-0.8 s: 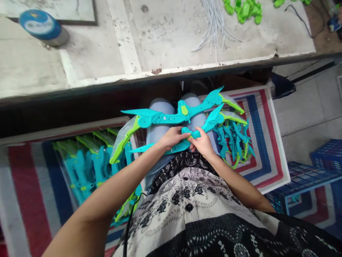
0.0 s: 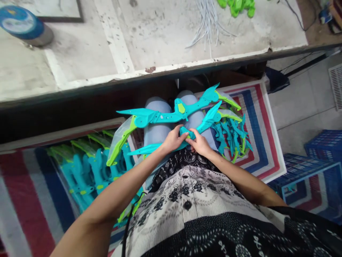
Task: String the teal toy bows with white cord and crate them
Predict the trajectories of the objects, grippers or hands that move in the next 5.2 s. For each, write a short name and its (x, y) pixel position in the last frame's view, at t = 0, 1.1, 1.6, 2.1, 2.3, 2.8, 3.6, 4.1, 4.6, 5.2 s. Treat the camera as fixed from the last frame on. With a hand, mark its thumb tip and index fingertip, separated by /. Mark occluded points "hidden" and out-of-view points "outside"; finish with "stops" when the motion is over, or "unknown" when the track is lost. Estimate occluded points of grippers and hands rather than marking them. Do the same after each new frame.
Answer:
teal and green toy bow: (184, 137) (183, 137) (177, 138) (177, 138) (177, 138) (177, 138) (178, 138) (178, 141) stops
teal and green toy bow: (181, 111) (178, 109) (168, 116) (165, 116) stops
small green plastic cap: (188, 137) (183, 137) (176, 138) stops
white cord: hidden hidden hidden (218, 35) (232, 65) (226, 78) (217, 78) (216, 131) (203, 138) (184, 148)
white cord: hidden hidden hidden (221, 27) (240, 59) (234, 75) (225, 74) (231, 70) (228, 69) (248, 61)
left hand: (187, 132)/(183, 125) (183, 114)/(171, 100) (173, 118)/(162, 106) (171, 118)/(158, 106) (172, 116)/(162, 105) (228, 131)/(226, 129) (237, 127)/(235, 128) (214, 134)/(209, 139) unknown
right hand: (184, 138)/(186, 129) (182, 137)/(183, 130) (228, 31)/(223, 31) (230, 58)/(231, 57) (243, 92)/(247, 93) (248, 122)/(245, 124) (240, 124)/(236, 126) (239, 120)/(235, 123) (242, 123)/(240, 125) (241, 107)/(240, 109)

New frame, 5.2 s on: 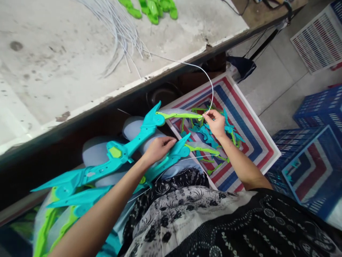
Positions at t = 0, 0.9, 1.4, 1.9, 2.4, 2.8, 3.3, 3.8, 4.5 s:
teal and green toy bow: (116, 155) (116, 155) (116, 155) (118, 154) (124, 151) (132, 146) (134, 135) (130, 137) (128, 137)
white cord: (190, 65) (184, 66) (179, 70) (188, 100) (107, 169) (89, 189) (55, 212) (78, 184) (71, 188)
left hand: (177, 140)/(178, 143) (199, 123)/(198, 124) (200, 124)/(200, 123) (164, 131)/(162, 138) outside (45, 220)/(69, 204) outside outside outside
right hand: (203, 114)/(205, 115) (202, 117)/(201, 120) (199, 118)/(198, 120) (198, 119)/(201, 103) (195, 118)/(196, 105) (109, 172)/(96, 168) (108, 162)/(98, 153) (106, 159)/(101, 150) (106, 159)/(101, 151)

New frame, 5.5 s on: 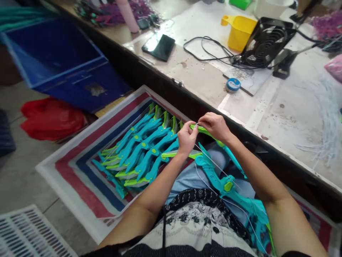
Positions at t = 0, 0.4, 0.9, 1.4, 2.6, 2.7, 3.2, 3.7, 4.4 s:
teal and green toy bow: (243, 171) (241, 168) (237, 168) (243, 169) (244, 170) (244, 169) (244, 170) (246, 170) (250, 174)
white cord: (227, 175) (224, 166) (237, 189) (255, 200) (263, 214) (263, 214) (245, 199) stops
left hand: (197, 126)/(196, 125) (199, 126)/(202, 128) (189, 123)/(191, 125) (193, 124)/(191, 126) (194, 129)/(197, 131) (194, 129)/(197, 131) (193, 129)/(197, 130) (194, 129)/(197, 132) (198, 135)/(198, 135)
right hand: (197, 123)/(197, 125) (219, 101)/(220, 106) (195, 126)/(195, 127) (193, 126)/(189, 120) (195, 128)/(193, 129) (196, 127)/(193, 129) (196, 128)/(193, 129) (197, 129)/(195, 132) (199, 131)/(196, 133)

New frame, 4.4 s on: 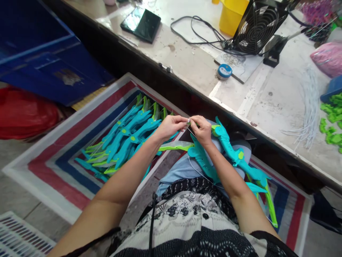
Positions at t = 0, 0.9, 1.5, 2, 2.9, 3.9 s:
teal and green toy bow: (218, 177) (218, 177) (219, 176) (217, 194) stops
white cord: (206, 178) (206, 178) (205, 181) (181, 211) (181, 195) (183, 194)
white cord: (235, 182) (231, 181) (215, 167) stops
left hand: (190, 124)/(190, 124) (184, 129)/(187, 126) (191, 165)/(189, 169) (163, 164)/(163, 161) (164, 137)/(166, 137) (166, 137)/(167, 139)
right hand: (190, 120)/(187, 122) (193, 123)/(190, 125) (177, 149)/(172, 141) (179, 156)/(176, 144) (180, 154)/(178, 142) (180, 154)/(179, 141)

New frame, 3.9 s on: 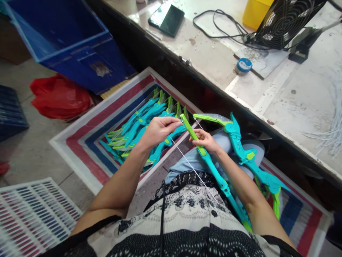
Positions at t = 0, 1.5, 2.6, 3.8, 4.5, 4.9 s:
teal and green toy bow: (224, 187) (224, 187) (227, 176) (229, 171) (229, 177) (223, 178)
white cord: (197, 173) (198, 171) (212, 159) (224, 168) (223, 174) (208, 167)
left hand: (183, 124)/(182, 127) (184, 120)/(183, 114) (192, 111)/(194, 115) (192, 106)/(191, 107) (196, 109)/(196, 112) (190, 112)/(191, 116)
right hand: (192, 143)/(191, 132) (191, 142)/(190, 132) (218, 89)/(216, 94) (192, 106)/(187, 106) (198, 107)/(195, 110) (194, 112)/(192, 115)

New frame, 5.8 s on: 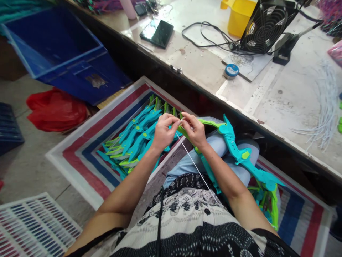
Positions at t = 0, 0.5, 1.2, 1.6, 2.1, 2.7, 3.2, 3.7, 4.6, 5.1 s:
teal and green toy bow: (215, 182) (220, 183) (226, 172) (221, 177) (221, 177) (221, 177) (221, 177) (224, 176) stops
teal and green toy bow: (245, 157) (245, 162) (236, 158) (231, 153) (231, 150) (242, 151) (239, 152) stops
white cord: (199, 171) (230, 151) stops
white cord: (223, 161) (223, 161) (239, 138) (241, 131) stops
small green plastic cap: hidden hidden hidden hidden hidden hidden outside (232, 183) (223, 182) (226, 183)
left hand: (180, 121)/(182, 124) (192, 151)/(192, 143) (200, 148)/(190, 142) (190, 154)/(180, 141) (232, 155)/(231, 146) (249, 153)/(239, 149) (249, 144)/(242, 143) (232, 175)/(229, 173) (232, 182)/(225, 175) (233, 182)/(226, 176)
right hand: (182, 121)/(180, 120) (229, 151)/(235, 139) (235, 155)/(226, 153) (243, 132)/(241, 131) (281, 168)/(273, 167) outside outside (230, 184)/(228, 178) (222, 183)/(232, 172) (290, 159)/(285, 158)

